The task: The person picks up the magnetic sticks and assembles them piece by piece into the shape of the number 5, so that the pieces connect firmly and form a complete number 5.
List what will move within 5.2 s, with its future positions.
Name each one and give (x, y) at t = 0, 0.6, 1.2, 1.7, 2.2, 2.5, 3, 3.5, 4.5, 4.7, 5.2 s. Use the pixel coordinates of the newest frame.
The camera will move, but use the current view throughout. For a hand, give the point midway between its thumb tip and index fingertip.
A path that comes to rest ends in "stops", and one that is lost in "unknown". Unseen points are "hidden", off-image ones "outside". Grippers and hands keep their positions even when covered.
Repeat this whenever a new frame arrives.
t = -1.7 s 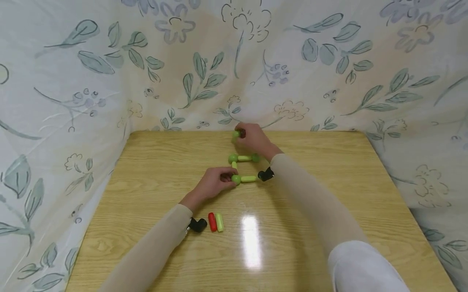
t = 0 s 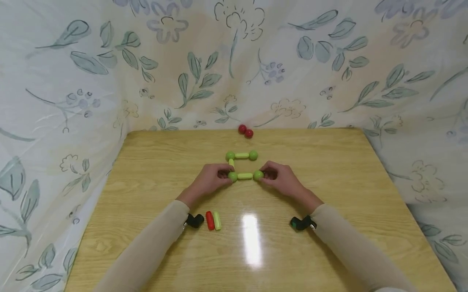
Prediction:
lime green magnetic stick: (217, 221) (217, 221) (217, 221) (217, 221) (217, 221) (217, 221) (218, 219) (223, 215) (257, 191) stops
left hand: (235, 177) (235, 177) (236, 177) (234, 175) (221, 195) (218, 214) (220, 221) (226, 217) (260, 192) (260, 190) (260, 188)

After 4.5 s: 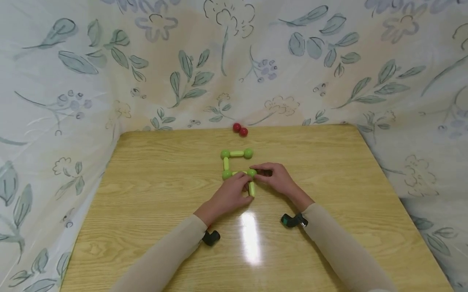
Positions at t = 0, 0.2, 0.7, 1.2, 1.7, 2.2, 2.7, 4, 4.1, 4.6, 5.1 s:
red magnetic ball: (244, 131) (244, 131) (244, 131) (244, 131) (244, 131) (244, 131) (244, 131) (240, 141) (240, 139) (238, 139) (246, 162)
left hand: (254, 190) (254, 189) (254, 186) (253, 185) (238, 173) (239, 159) (242, 133) (241, 141) (241, 140) (242, 140) (249, 162)

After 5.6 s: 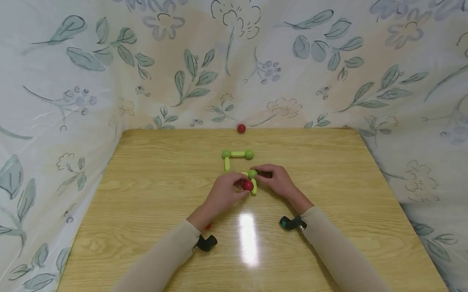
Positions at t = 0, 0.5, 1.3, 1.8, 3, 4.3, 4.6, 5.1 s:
red magnetic ball: (248, 186) (252, 199) stops
red magnetic stick: (208, 225) (208, 225) (208, 225) hidden (209, 219) (236, 200) (237, 198) (241, 198)
left hand: (251, 188) (255, 202) (256, 202) (247, 199) (210, 222) (238, 202) (240, 201) (243, 201)
right hand: (254, 173) (254, 173) (254, 173) (260, 170) (255, 202) stops

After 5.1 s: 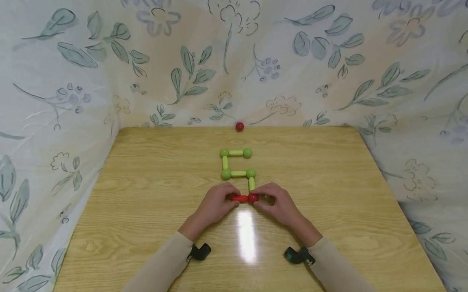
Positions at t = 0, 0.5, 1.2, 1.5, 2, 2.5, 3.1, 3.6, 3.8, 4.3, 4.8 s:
red magnetic ball: (239, 127) (239, 127) (239, 127) (239, 127) (238, 130) (237, 134) (234, 134) (229, 150) (223, 168) (219, 189) (223, 195)
left hand: (242, 201) (242, 201) (235, 146) (239, 134) (243, 130) (239, 135) (236, 134) (233, 151) (227, 169) (223, 192) (227, 198)

